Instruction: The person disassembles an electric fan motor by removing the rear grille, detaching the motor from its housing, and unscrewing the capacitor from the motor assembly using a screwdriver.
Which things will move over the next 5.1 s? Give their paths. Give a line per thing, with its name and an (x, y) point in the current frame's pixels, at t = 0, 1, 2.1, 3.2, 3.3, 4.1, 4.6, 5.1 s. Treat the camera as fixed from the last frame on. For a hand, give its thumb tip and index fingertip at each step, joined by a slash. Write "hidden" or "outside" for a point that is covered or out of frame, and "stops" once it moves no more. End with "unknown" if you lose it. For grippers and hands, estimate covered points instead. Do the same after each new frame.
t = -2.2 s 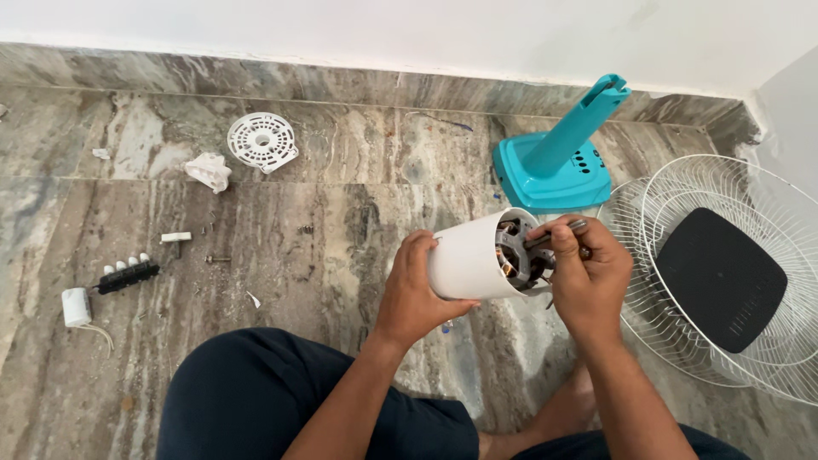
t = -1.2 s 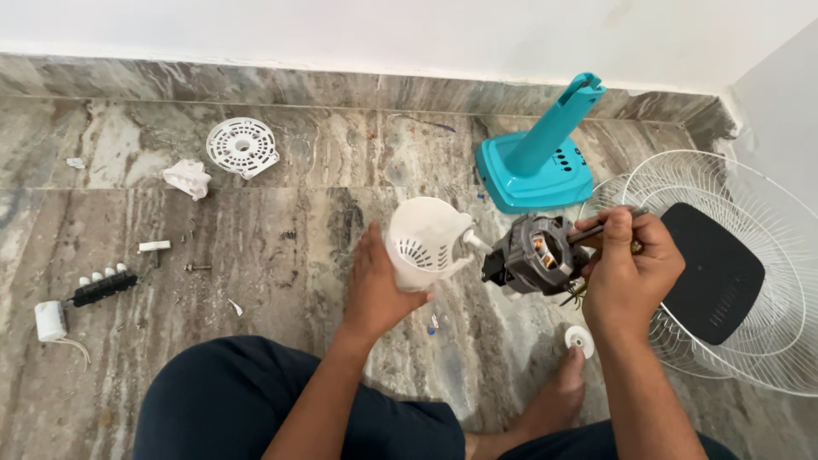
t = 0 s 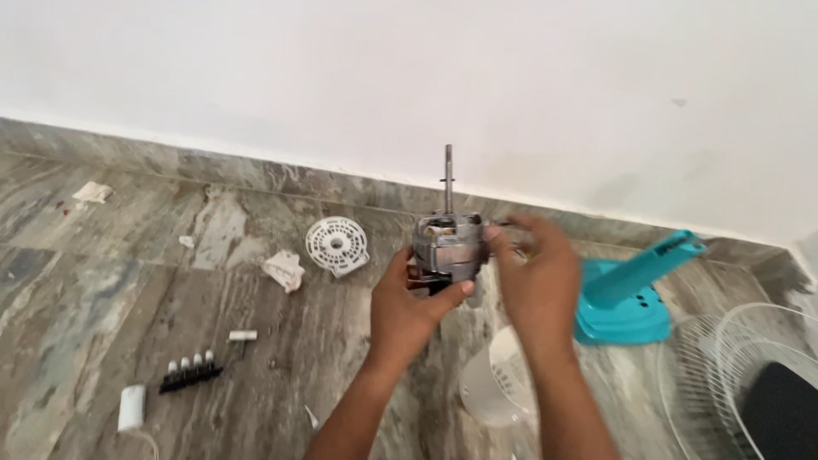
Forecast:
white plastic motor housing: (498, 381) (498, 381) (521, 367) (528, 413) (528, 406) (536, 372) (549, 374) (550, 344)
grey fan motor with black gearbox: (449, 249) (406, 255) (420, 249) stops
yellow-handled screwdriver: hidden hidden outside outside outside outside outside (582, 453)
left hand: (467, 285)/(431, 250) (432, 276)/(414, 263) (515, 399)/(481, 340) (500, 430)/(494, 393) (500, 426)/(490, 392) (524, 428)/(519, 391) (533, 431)/(532, 395) (541, 441)/(531, 384)
right hand: (490, 229)/(513, 216) (422, 233)/(425, 250) (721, 410)/(679, 386) (578, 454)/(574, 421) (581, 444)/(575, 415) (575, 415)/(567, 400) (577, 411)/(570, 408) (583, 380)/(571, 377)

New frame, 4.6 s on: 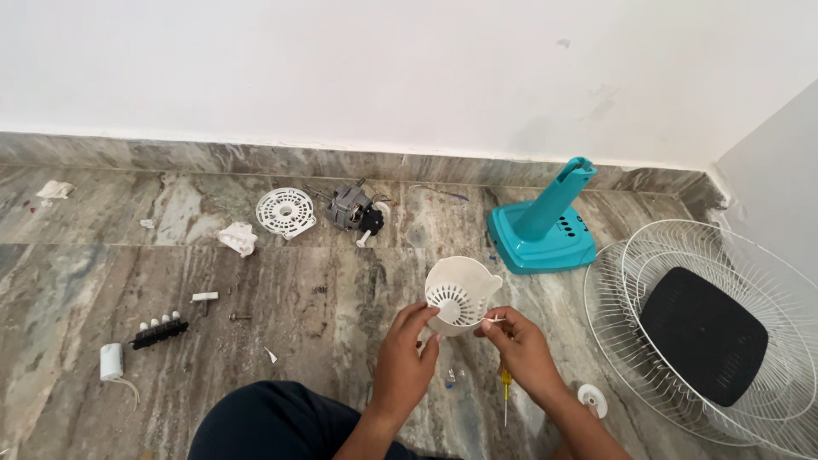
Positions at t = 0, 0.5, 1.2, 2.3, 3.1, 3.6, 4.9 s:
white plastic motor housing: (460, 295) (459, 270) (433, 192) (426, 190) stops
grey fan motor with black gearbox: (354, 211) (354, 211) (355, 215) (356, 224) (432, 272) (469, 350) (473, 354)
yellow-handled screwdriver: (506, 379) (490, 353) (453, 253) (374, 251) (460, 316) (561, 438) (528, 415)
left hand: (437, 336)/(435, 307) (445, 342)/(436, 300) (361, 221)/(349, 206) (336, 224)/(323, 227) (434, 274)/(404, 263) (468, 390)/(445, 323) (451, 345)/(438, 358)
right hand: (485, 322)/(481, 322) (486, 295)/(481, 297) (454, 207)/(453, 210) (348, 232)/(358, 194) (427, 293)/(443, 246) (510, 401)/(506, 349) (490, 367)/(492, 377)

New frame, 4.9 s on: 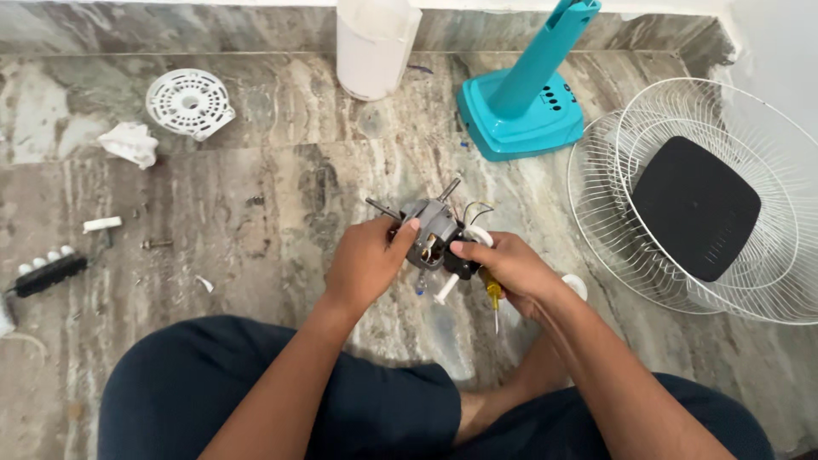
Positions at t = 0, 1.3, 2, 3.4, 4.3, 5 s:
grey fan motor with black gearbox: (438, 238) (433, 239) (432, 216) (431, 226) (413, 229) (417, 226)
yellow-handled screwdriver: (493, 291) (479, 298) (499, 274) (530, 320) (489, 279) (519, 194)
left hand: (413, 227)/(400, 243) (433, 266)/(415, 210) (426, 241)/(402, 193) (450, 254)/(425, 187) (431, 239)/(396, 180) (436, 236)/(399, 179)
right hand: (456, 248)/(457, 258) (447, 271)/(455, 207) (457, 245)/(469, 201) (470, 223)/(468, 200) (483, 261)/(488, 256) (493, 195)/(487, 178)

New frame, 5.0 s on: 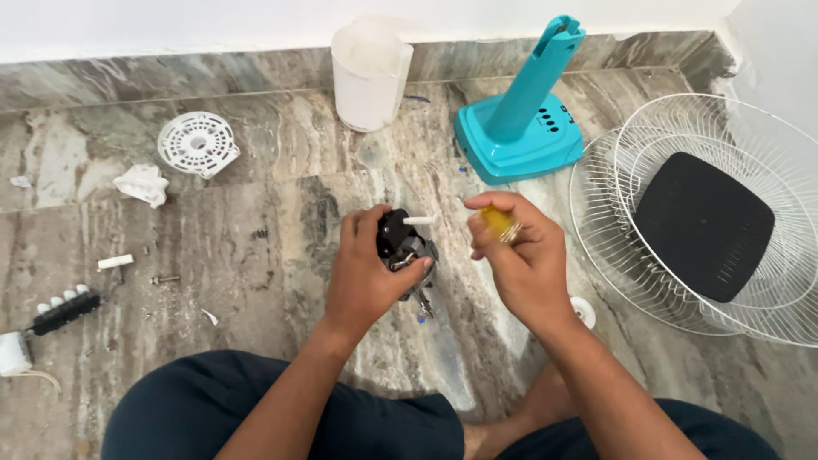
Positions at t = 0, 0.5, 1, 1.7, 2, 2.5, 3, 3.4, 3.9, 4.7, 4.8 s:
grey fan motor with black gearbox: (406, 253) (428, 269) (439, 272) (440, 277) stops
yellow-handled screwdriver: (495, 221) (485, 202) (474, 214) (505, 278) (474, 289) (476, 280) (474, 279) (462, 282) (457, 280) (464, 279) (464, 284)
left hand: (426, 262)/(387, 208) (442, 274)/(415, 225) (440, 274)/(434, 226) (437, 278)/(434, 229) stops
right hand: (474, 221)/(469, 205) (477, 213)/(455, 218) (461, 226)/(445, 218) (501, 284)/(497, 270) (470, 296)/(473, 284) (469, 284)/(471, 271) (481, 296)/(475, 279) (468, 301)/(464, 284) (463, 301)/(457, 285) (467, 289)/(471, 269) (462, 282)/(471, 260)

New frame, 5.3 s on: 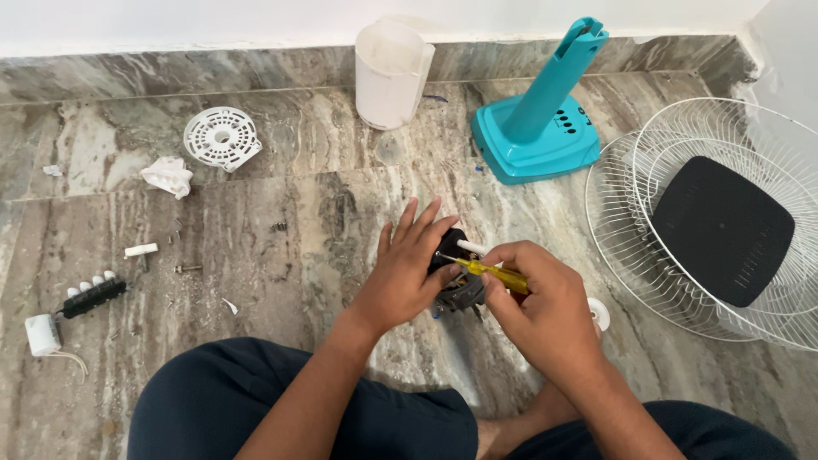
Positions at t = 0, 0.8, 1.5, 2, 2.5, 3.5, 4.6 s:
left hand: (461, 272)/(455, 220) (457, 263)/(450, 222) (456, 262)/(449, 221) (457, 262)/(449, 219) (453, 261)/(427, 237) (444, 265)/(426, 250) (445, 266)/(426, 251)
right hand: (486, 275)/(488, 258) (498, 267)/(497, 251) (487, 268)/(493, 242) (486, 270)/(492, 251) (501, 268)/(500, 249) (502, 274)/(497, 255) (499, 275)/(497, 254)

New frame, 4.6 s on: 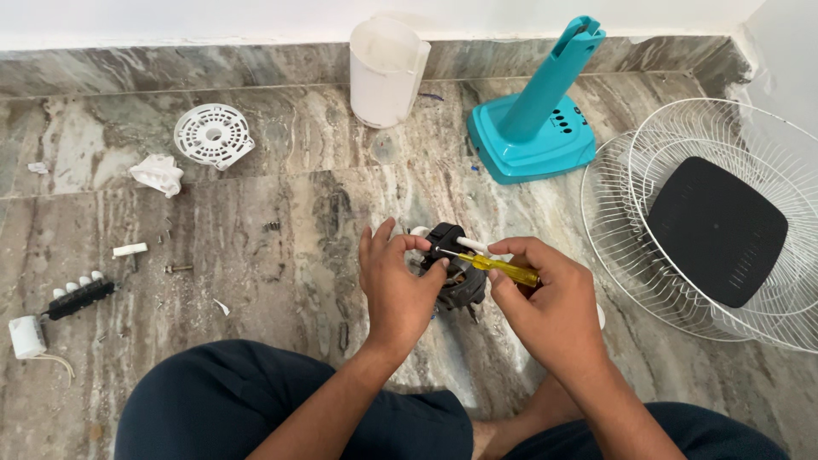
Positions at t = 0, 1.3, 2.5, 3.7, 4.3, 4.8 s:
yellow-handled screwdriver: (496, 266) (494, 261) (493, 265) (487, 267) (486, 270) (485, 252)
right hand: (496, 274)/(495, 252) (495, 269)/(496, 249) (491, 270)/(492, 249) (487, 269)/(492, 238) (481, 272)/(492, 234) (492, 261)/(496, 241)

